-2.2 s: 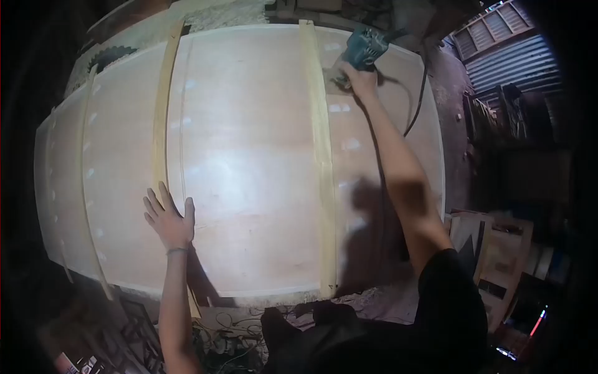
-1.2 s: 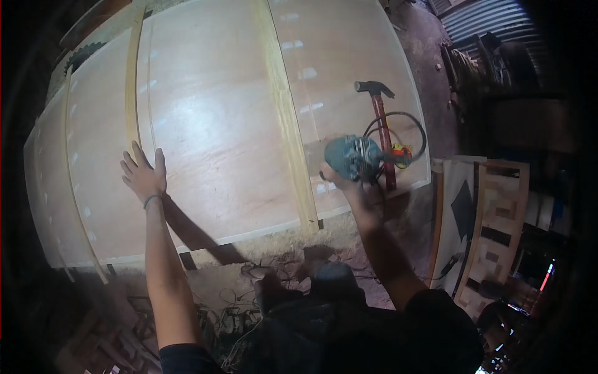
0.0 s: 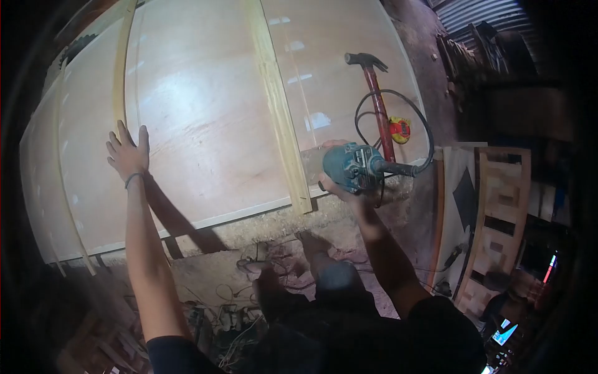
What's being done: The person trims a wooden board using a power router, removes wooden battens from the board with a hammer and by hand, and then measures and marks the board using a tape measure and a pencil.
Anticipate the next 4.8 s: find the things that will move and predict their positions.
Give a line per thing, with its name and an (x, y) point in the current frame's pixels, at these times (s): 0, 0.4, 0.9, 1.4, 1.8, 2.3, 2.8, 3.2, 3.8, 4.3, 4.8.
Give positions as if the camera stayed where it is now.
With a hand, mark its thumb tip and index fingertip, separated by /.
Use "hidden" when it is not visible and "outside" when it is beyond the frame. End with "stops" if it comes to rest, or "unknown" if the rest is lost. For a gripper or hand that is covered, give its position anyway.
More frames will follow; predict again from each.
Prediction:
teal corded trim router: (348, 166) (374, 230) outside outside outside outside outside outside (221, 373) outside outside
left hand: (143, 129)/(118, 122) (163, 190)/(153, 176) outside outside outside outside outside outside outside/(219, 367) outside outside
right hand: (318, 176)/(328, 145) (343, 232)/(366, 196) (306, 356)/(304, 349) outside outside outside (237, 348)/(246, 339) (282, 315)/(291, 307) (259, 333)/(256, 319) (234, 355)/(216, 342) (306, 266)/(310, 261)

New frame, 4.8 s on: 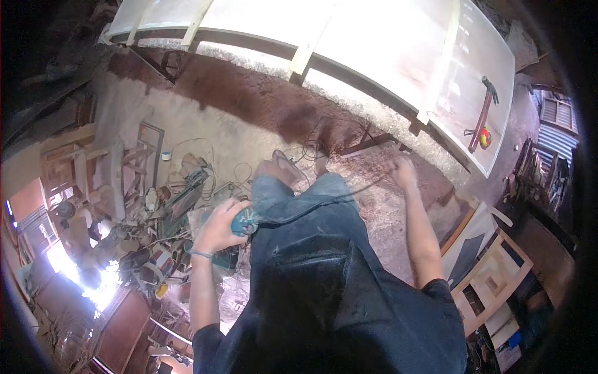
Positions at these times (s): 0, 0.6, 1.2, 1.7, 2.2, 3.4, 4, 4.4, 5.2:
teal corded trim router: (239, 222) (192, 191) (150, 180) (150, 150) (152, 156) (166, 174) (142, 179) (109, 171) (84, 121)
left hand: (245, 235)/(249, 205) (191, 206)/(207, 174) (146, 191)/(161, 167) (143, 161)/(153, 140) (147, 170)/(157, 148) (161, 189)/(168, 163) (144, 190)/(141, 165) (112, 181)/(108, 154) (84, 121)/(79, 104)
right hand: (391, 163)/(392, 163) (235, 166)/(244, 158) (203, 181)/(207, 174) (345, 255)/(352, 257) (310, 245)/(313, 276) unknown

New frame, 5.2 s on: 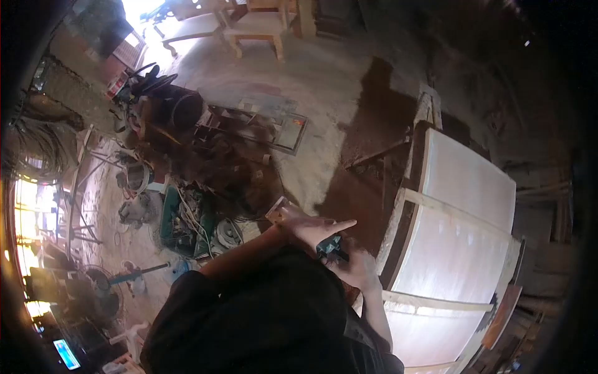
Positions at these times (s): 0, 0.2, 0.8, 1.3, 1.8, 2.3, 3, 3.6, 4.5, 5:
teal corded trim router: (323, 243) (325, 231) (302, 213) (266, 144) (283, 163) (311, 198) (295, 166) (276, 143) (283, 190) (258, 179)
left hand: (323, 261)/(353, 221) (328, 250)/(345, 209) (293, 222)/(309, 194) (282, 148)/(285, 143) (290, 167)/(297, 167) (306, 209)/(310, 181) (301, 184)/(299, 152) (284, 148)/(292, 140) (275, 211)/(282, 172) (258, 198)/(250, 164)
right hand: (328, 259)/(344, 236) (323, 246)/(337, 226) (303, 225)/(314, 200) (300, 237)/(302, 241) (347, 190)/(356, 195) (321, 179)/(325, 161) (325, 185)/(323, 203) (378, 190)/(386, 197) (360, 203)/(377, 208) (314, 235)/(337, 235)

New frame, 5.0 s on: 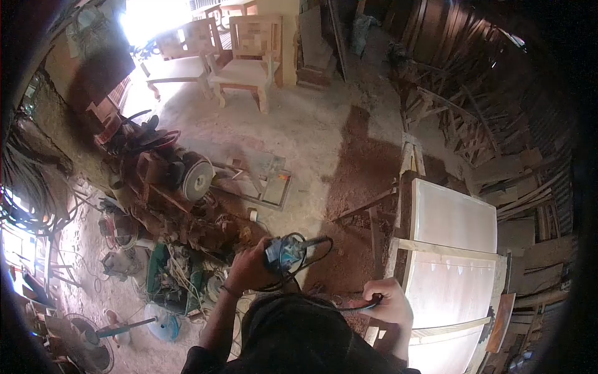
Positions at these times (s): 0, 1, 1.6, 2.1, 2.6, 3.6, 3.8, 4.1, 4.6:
teal corded trim router: (283, 255) (274, 257) (292, 196) (284, 150) (270, 151) (257, 159) stops
left hand: (283, 273)/(271, 240) (273, 271)/(268, 233) (311, 207)/(294, 192) (278, 134)/(291, 132) (275, 144)/(267, 149) (290, 187)/(290, 197) (300, 211)/(298, 222) (309, 234)/(313, 241) (332, 230)/(336, 231)
right hand: (352, 305)/(372, 301) (277, 271)/(273, 263) (335, 240)/(325, 237) (293, 160)/(291, 163) (285, 139)/(278, 141) (255, 157)/(261, 151) (261, 154)/(263, 147) (305, 168)/(306, 164) (297, 170)/(298, 171)

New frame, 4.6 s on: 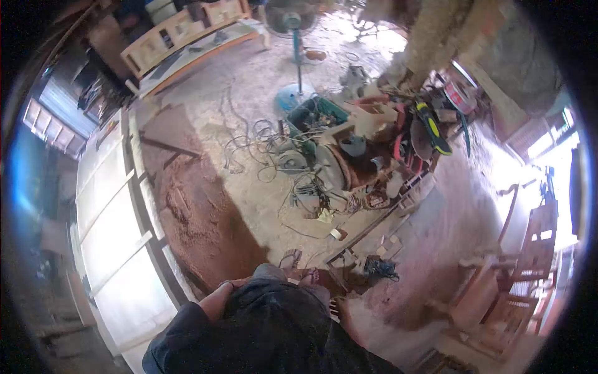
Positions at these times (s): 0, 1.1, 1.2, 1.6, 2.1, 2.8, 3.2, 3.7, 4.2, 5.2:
left hand: (253, 281)/(252, 284) (204, 245)/(209, 250) (204, 238)/(211, 244) (181, 210)/(185, 216) (137, 200)/(137, 201) (131, 220)/(123, 227) unknown
right hand: (334, 297)/(334, 298) (260, 218)/(267, 219) (258, 211)/(266, 215) (259, 191)/(264, 193) (243, 190)/(249, 190) (191, 170)/(199, 171) (197, 165)/(203, 166) (193, 135)/(195, 137) (163, 134)/(167, 134) (115, 125)/(119, 122)

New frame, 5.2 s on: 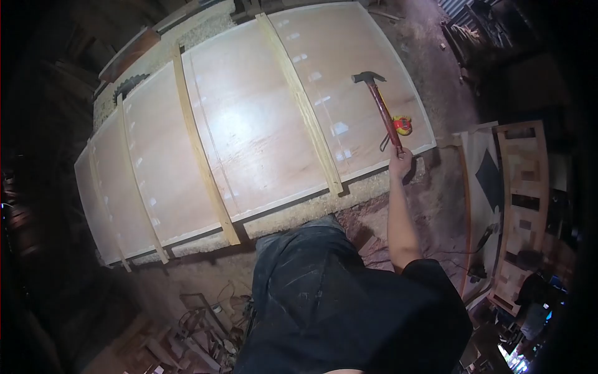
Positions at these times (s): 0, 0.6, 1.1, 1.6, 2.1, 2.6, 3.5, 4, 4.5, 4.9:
red-handled claw hammer: (381, 108) (373, 112) (366, 119) (371, 119) (382, 146) (360, 162) (344, 187) (341, 182) (334, 179) (348, 154)
left hand: (262, 302)/(260, 301) (248, 307)/(248, 305) (241, 306)/(241, 304) (240, 295)/(241, 292) (247, 274)/(248, 270) (275, 208)/(273, 194) (285, 208)/(282, 179) (287, 208)/(282, 178) stops
right hand: (393, 146)/(401, 152) (372, 147)/(382, 149) (364, 147)/(374, 153) (394, 136)/(399, 141) (446, 122)/(436, 116) (369, 153)/(376, 164) (363, 190)/(367, 196) (360, 174)/(359, 180) (340, 169)/(343, 175) (353, 110)/(353, 115)

